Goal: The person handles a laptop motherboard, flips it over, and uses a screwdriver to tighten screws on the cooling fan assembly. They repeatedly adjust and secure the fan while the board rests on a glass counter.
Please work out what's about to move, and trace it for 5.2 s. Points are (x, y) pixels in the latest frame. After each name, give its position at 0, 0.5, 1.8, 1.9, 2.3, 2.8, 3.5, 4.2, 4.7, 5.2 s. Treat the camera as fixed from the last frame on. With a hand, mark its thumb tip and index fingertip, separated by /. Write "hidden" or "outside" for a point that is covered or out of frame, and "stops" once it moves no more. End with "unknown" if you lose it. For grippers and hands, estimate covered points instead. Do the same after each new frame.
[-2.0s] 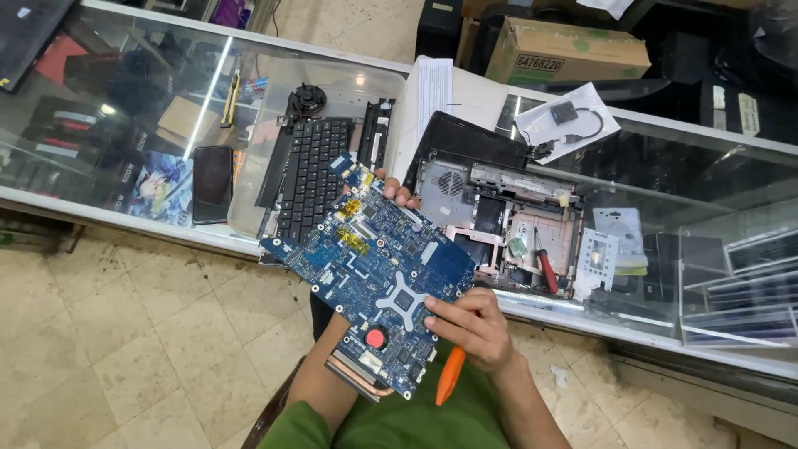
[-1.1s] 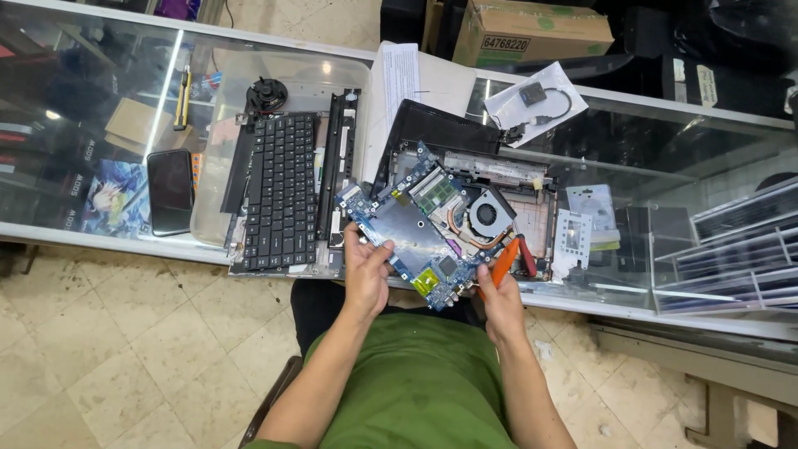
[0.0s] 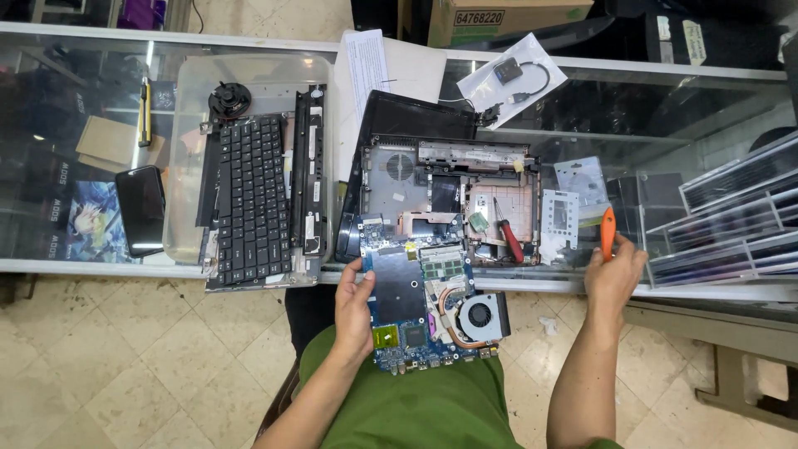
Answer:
blue laptop motherboard with cooling fan: (426, 296) (407, 276) (469, 223) (460, 225) (446, 214) (442, 214) (461, 211) (461, 256) (460, 235) (447, 225)
left hand: (366, 274)/(364, 259) (337, 263)/(335, 249) (371, 240)/(398, 219) (385, 250)/(394, 223) (384, 241)/(387, 216) (390, 250)/(388, 218) (447, 293)/(432, 253) (379, 267)/(411, 243) (390, 247)/(388, 221) (396, 239)/(380, 208)
right hand: (599, 253)/(617, 239) (586, 257)/(603, 236) (504, 279)/(494, 273) (493, 281)/(481, 273) (479, 266)/(467, 253) (477, 268)/(464, 252) (468, 287)/(466, 269) (523, 287)/(518, 272) (500, 284)/(500, 273) (438, 286)/(450, 268)

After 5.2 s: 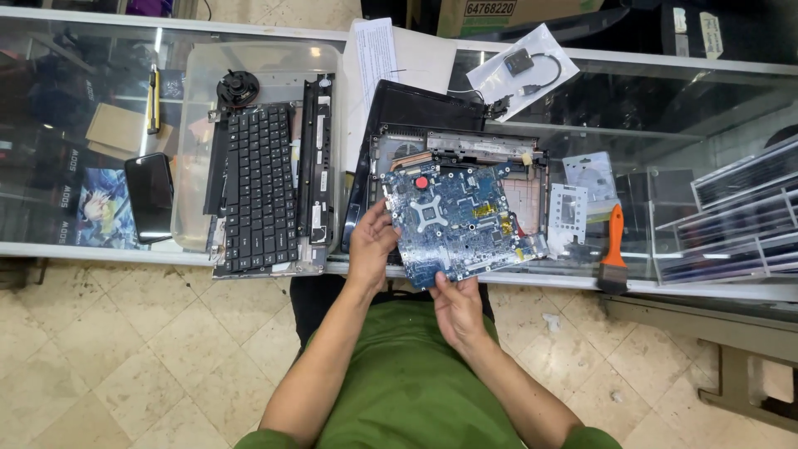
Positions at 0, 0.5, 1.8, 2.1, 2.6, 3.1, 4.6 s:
blue laptop motherboard with cooling fan: (451, 218) (442, 210) (438, 194) (436, 198) (434, 200) (467, 198) (420, 249)
left hand: (400, 231)/(385, 200) (385, 218)/(371, 187) (386, 242)/(369, 210) (395, 246)/(376, 213) (389, 243)/(374, 215) (381, 239)/(367, 208) (375, 234)/(374, 222)
right hand: (441, 279)/(454, 262) (421, 264)/(432, 258) (417, 250)/(434, 236) (413, 252)/(427, 237) (415, 253)/(427, 241) (450, 268)/(470, 248) (486, 245)/(481, 232)

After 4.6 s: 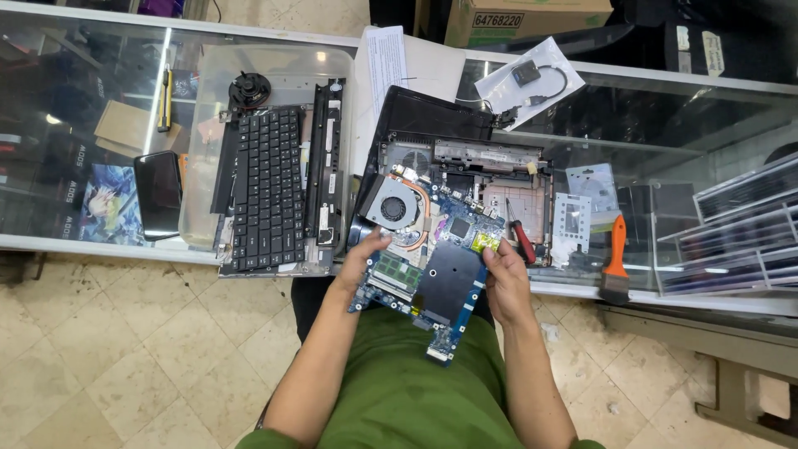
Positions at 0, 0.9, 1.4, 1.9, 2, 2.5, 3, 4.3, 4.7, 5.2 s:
blue laptop motherboard with cooling fan: (424, 256) (426, 248) (433, 262) (432, 268) (439, 266) (445, 255) (439, 248) (440, 249) (436, 247) (422, 243)
left hand: (380, 239)/(379, 228) (381, 253)/(380, 236) (381, 265)/(382, 250) (371, 269)/(378, 249) (377, 272)/(384, 250) (386, 270)/(392, 248) (390, 277)/(385, 271) (398, 274)/(385, 266) (393, 264)/(382, 261) (390, 243)/(390, 236)
right hand: (490, 254)/(485, 241) (559, 269)/(574, 261) (561, 269)/(573, 261) (560, 269)/(572, 261) (560, 268)/(572, 261) (560, 268)/(572, 262) (561, 267)/(572, 262) (564, 268)/(571, 263) (564, 268)/(571, 263) (567, 269)/(581, 259)

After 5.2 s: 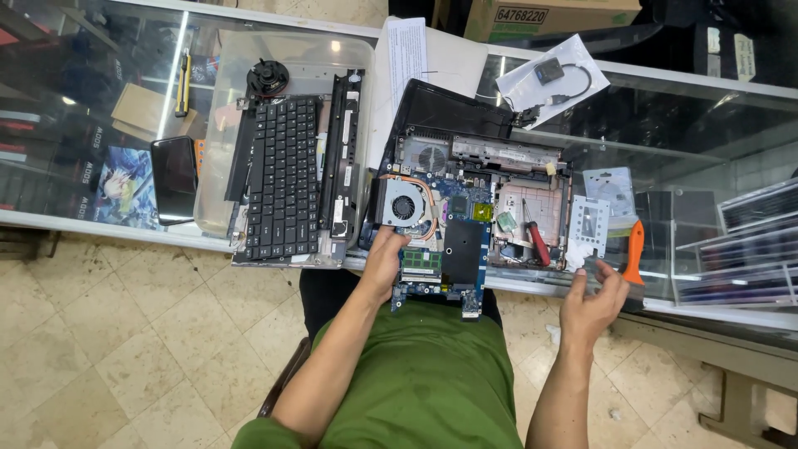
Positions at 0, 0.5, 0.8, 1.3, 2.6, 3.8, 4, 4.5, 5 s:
blue laptop motherboard with cooling fan: (435, 239) (436, 236) (435, 236) (438, 234) (443, 235) (443, 235) (443, 235) (445, 231) (442, 223)
red-handled screwdriver: (537, 239) (538, 239) (540, 240) (547, 238) (539, 245) (539, 240) (539, 239) (553, 234) (547, 231)
left hand: (404, 238)/(404, 232) (409, 239)/(400, 219) (406, 240)/(394, 221) (417, 240)/(396, 221) (307, 317)/(311, 306) (315, 384)/(313, 379) (308, 338)/(307, 327) (462, 272)/(456, 206) (456, 246)/(458, 200)
right hand: (582, 273)/(597, 264) (538, 252)/(553, 244) (531, 257)/(547, 244) (554, 253)/(558, 244) (537, 248)/(549, 242) (534, 249)/(546, 248) (533, 250)/(545, 248) (536, 247)/(549, 246) (532, 249)/(542, 247)

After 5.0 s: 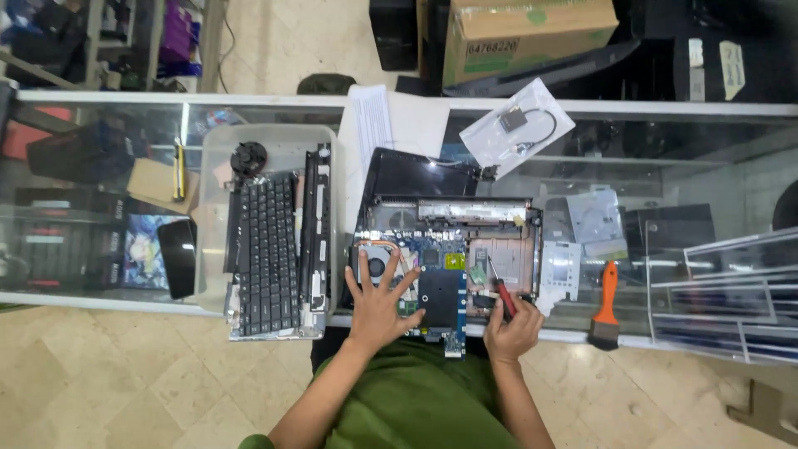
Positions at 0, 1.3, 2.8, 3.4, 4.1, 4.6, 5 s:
red-handled screwdriver: (504, 294) (521, 310) (399, 296) (402, 295) (393, 301) (383, 297) hidden
left hand: (422, 310)/(420, 269) (388, 330)/(375, 308) (389, 338)/(380, 312) stops
right hand: (500, 301)/(510, 298) (527, 320)/(536, 313) (388, 293)/(401, 284) (392, 290)/(407, 282) (375, 299)/(389, 293) (369, 301)/(384, 297) (370, 307)/(380, 305)

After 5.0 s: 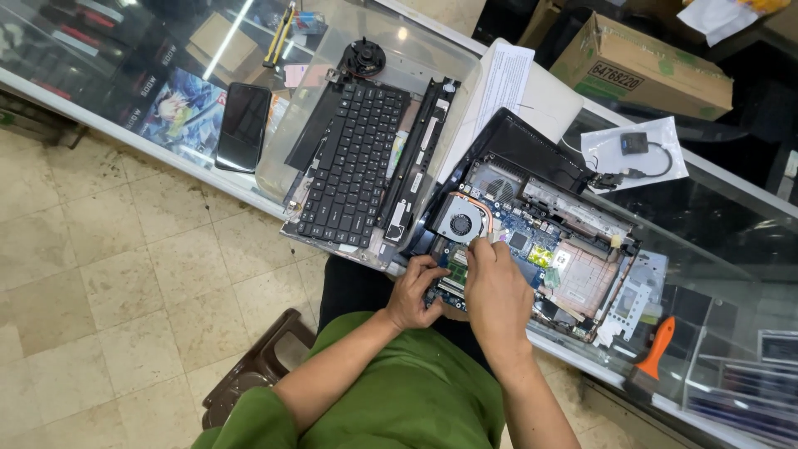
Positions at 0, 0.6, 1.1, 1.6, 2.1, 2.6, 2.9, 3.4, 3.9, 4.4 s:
red-handled screwdriver: hidden hidden hidden hidden hidden (480, 247) (479, 244) (494, 244) (501, 251) hidden
left hand: (442, 299)/(447, 273) (440, 300)/(445, 273) (436, 299)/(443, 273) (436, 300)/(443, 272) (438, 298)/(446, 268) (471, 258)/(483, 242) (478, 253)/(477, 246) (456, 253)/(468, 233) (454, 252)/(466, 243) (462, 248)/(463, 253)
right hand: (470, 253)/(475, 257) (465, 248)/(472, 255) (464, 252)/(471, 261) (466, 255)/(475, 264) (472, 250)/(481, 244) (474, 259)/(463, 248) (518, 255)/(510, 229) (498, 250)/(485, 228) (499, 255)/(497, 232) (481, 259)/(464, 249)

